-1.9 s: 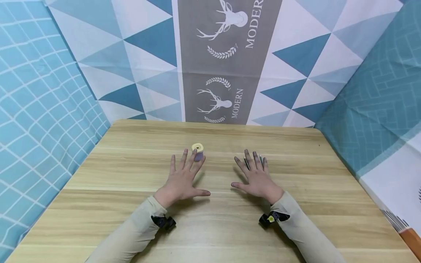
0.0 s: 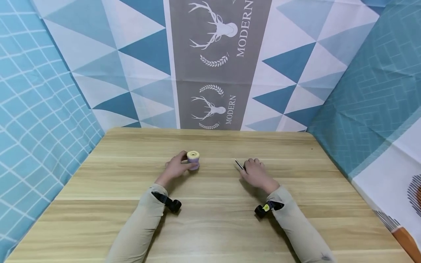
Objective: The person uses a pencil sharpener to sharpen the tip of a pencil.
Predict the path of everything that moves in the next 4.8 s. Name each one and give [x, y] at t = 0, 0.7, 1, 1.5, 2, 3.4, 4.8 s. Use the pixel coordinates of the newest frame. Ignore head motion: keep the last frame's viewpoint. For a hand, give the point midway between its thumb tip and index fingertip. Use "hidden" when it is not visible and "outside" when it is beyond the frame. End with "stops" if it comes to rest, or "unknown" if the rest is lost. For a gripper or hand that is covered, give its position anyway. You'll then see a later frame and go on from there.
purple pencil sharpener with yellow top: [193, 160] [201, 159] [205, 163] [206, 167] [204, 169] [206, 175] [202, 172]
black pencil: [243, 168] [238, 158] [230, 160] [225, 167] [224, 170] [226, 177] [220, 174]
left hand: [189, 161] [197, 161] [201, 164] [204, 167] [208, 171] [209, 178] [205, 175]
right hand: [240, 172] [237, 160] [232, 162] [222, 168] [218, 171] [217, 177] [214, 176]

